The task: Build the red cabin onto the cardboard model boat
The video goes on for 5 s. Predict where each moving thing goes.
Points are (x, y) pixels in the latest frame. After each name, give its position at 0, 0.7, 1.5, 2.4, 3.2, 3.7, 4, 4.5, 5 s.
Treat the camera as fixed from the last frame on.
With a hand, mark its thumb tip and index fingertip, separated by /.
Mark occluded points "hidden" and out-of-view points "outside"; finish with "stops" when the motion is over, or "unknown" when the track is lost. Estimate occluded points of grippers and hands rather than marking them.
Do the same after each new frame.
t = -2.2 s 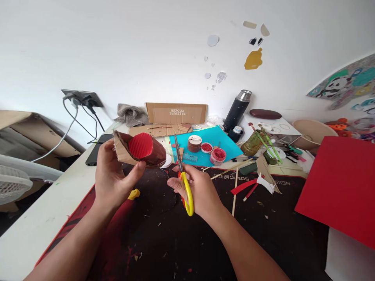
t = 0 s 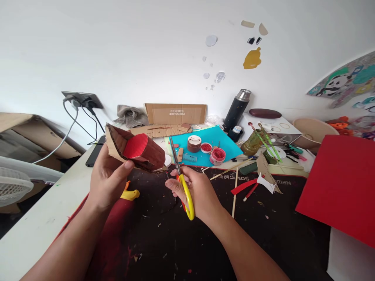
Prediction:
cardboard model boat with red cabin: (138, 150) (135, 159) (130, 152) (152, 159) (148, 155) (150, 156) stops
scissors with yellow and red handles: (181, 177) (186, 176) (191, 169) (195, 171) (187, 166) (185, 169) (185, 170) stops
left hand: (134, 158)/(130, 142) (121, 141)/(139, 139) (132, 169)/(109, 135) (144, 176)/(148, 153) (141, 168)/(143, 147) (144, 168)/(146, 148) (144, 168)/(146, 148) (146, 169)/(148, 148) (147, 169)/(149, 148)
right hand: (161, 182)/(171, 179) (167, 174)/(174, 176) (181, 160)/(177, 163) (178, 166)/(179, 166) (172, 163)/(176, 170) (172, 166)/(180, 174) (172, 168)/(176, 173) (171, 168)/(175, 173) (172, 171)/(179, 177)

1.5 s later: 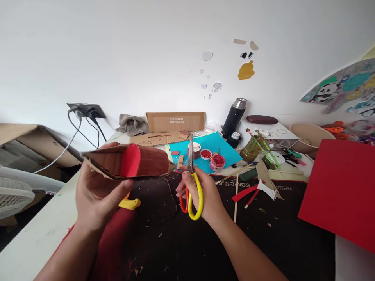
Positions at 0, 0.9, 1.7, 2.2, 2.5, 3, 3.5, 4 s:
cardboard model boat with red cabin: (132, 162) (153, 168) (150, 164) (152, 165) (152, 165) (153, 166) (154, 166) (149, 170)
left hand: (134, 179)/(113, 146) (146, 185)/(149, 163) (142, 177)/(145, 157) (146, 177)/(148, 157) (146, 177)/(148, 157) (148, 178)/(150, 157) (148, 178)/(151, 157) (144, 179)/(142, 153)
right hand: (181, 168)/(177, 170) (178, 174)/(179, 174) (173, 171)/(177, 177) (173, 174)/(180, 182) (172, 176)/(177, 181) (172, 176)/(176, 181) (173, 179)/(180, 185) (182, 165)/(184, 175)

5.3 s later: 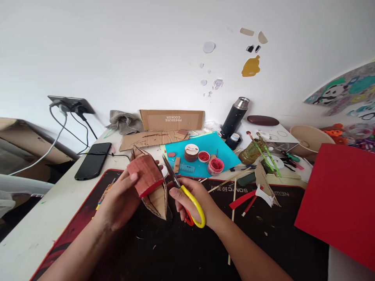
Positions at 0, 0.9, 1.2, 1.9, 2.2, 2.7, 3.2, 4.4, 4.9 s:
cardboard model boat with red cabin: (148, 180) (128, 174) (122, 172) (123, 174) (124, 174) (124, 173) (124, 170) (125, 172) (127, 172)
scissors with yellow and red handles: (181, 191) (184, 190) (180, 198) (179, 199) (180, 200) (179, 201) (178, 202) stops
left hand: (141, 170)/(148, 159) (140, 189)/(119, 160) (138, 189)/(124, 175) (134, 195)/(122, 163) (135, 196)/(125, 169) (136, 195)/(121, 173) (138, 193)/(126, 181) (136, 195)/(126, 179) (138, 192)/(126, 183)
right hand: (167, 188)/(169, 193) (169, 189)/(170, 193) (162, 205)/(168, 201) (162, 206)/(170, 204) (161, 207)/(171, 206) (162, 207)/(173, 208) (162, 208)/(174, 209) (155, 217)/(173, 209) (162, 207)/(183, 211)

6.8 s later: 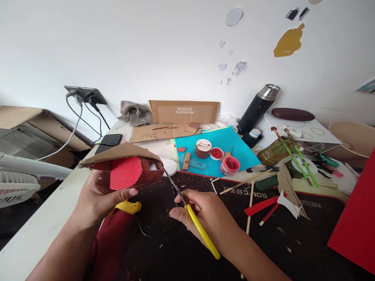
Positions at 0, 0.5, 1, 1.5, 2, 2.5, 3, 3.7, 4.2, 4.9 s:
cardboard model boat with red cabin: (125, 165) (127, 166) (129, 167) (131, 167) (134, 159) (134, 158) (161, 173) (164, 175) (153, 167) (159, 179)
scissors with yellow and red handles: (187, 206) (187, 206) (187, 205) (187, 207) (187, 204) (198, 194) (200, 191) (201, 185) (201, 187) (201, 192)
left hand: (138, 188)/(128, 166) (143, 191)/(129, 170) (142, 189)/(128, 170) (141, 189)/(132, 169) (138, 177)/(135, 156) (132, 171)/(133, 153) (157, 176)/(161, 159) (160, 176)/(163, 159) (145, 165)/(147, 164) (149, 179)/(163, 162)
right hand: (169, 211)/(176, 207) (167, 208)/(180, 212) (168, 211)/(183, 214) (173, 209)/(193, 214) (172, 208)/(183, 215) (179, 195)/(184, 198) (186, 186)/(187, 185) (194, 180)/(192, 181) (187, 187)/(190, 189) (181, 190)/(184, 192)

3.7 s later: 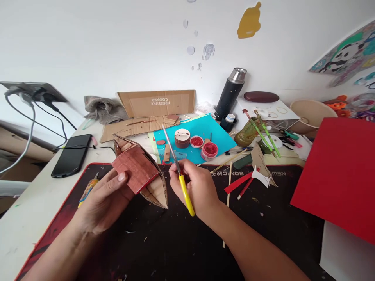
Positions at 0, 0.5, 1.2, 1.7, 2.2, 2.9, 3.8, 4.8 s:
cardboard model boat with red cabin: (138, 169) (124, 162) (132, 174) (133, 173) (141, 165) (161, 193) (109, 156) (121, 145)
scissors with yellow and red handles: (180, 173) (180, 175) (179, 180) (182, 173) (201, 162) (196, 162) (183, 175) (121, 225)
left hand: (131, 170)/(137, 153) (112, 161)/(117, 160) (114, 175)/(135, 156) (102, 169)/(121, 149) (123, 176)/(133, 164) (91, 216)/(155, 173) (116, 170)/(108, 142) (130, 159)/(124, 138)
right hand: (172, 170)/(170, 171) (165, 177)/(169, 179) (158, 181)/(164, 183) (163, 174)/(169, 177) (200, 143)/(187, 156) (183, 151)/(189, 172) (177, 164)/(163, 171) (123, 208)/(84, 250)

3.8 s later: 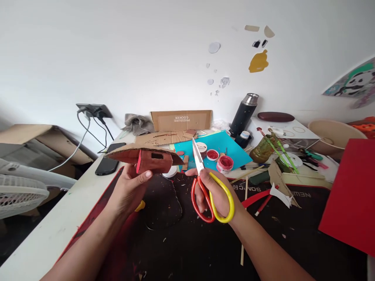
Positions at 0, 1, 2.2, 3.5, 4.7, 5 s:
cardboard model boat with red cabin: (148, 158) (157, 150) (156, 148) (157, 147) (159, 149) (159, 150)
scissors with yellow and red handles: (204, 178) (156, 210) (159, 201) (160, 203) (163, 202) (164, 201)
left hand: (153, 168)/(146, 148) (164, 160)/(157, 145) (164, 160)/(158, 150) (166, 161)/(160, 153) (169, 161)/(160, 152) (169, 162)/(158, 149)
right hand: (200, 166)/(185, 175) (162, 194)/(126, 227) (148, 189)/(140, 216) (148, 194)/(145, 218) (163, 190)/(141, 216) (160, 188)/(142, 218)

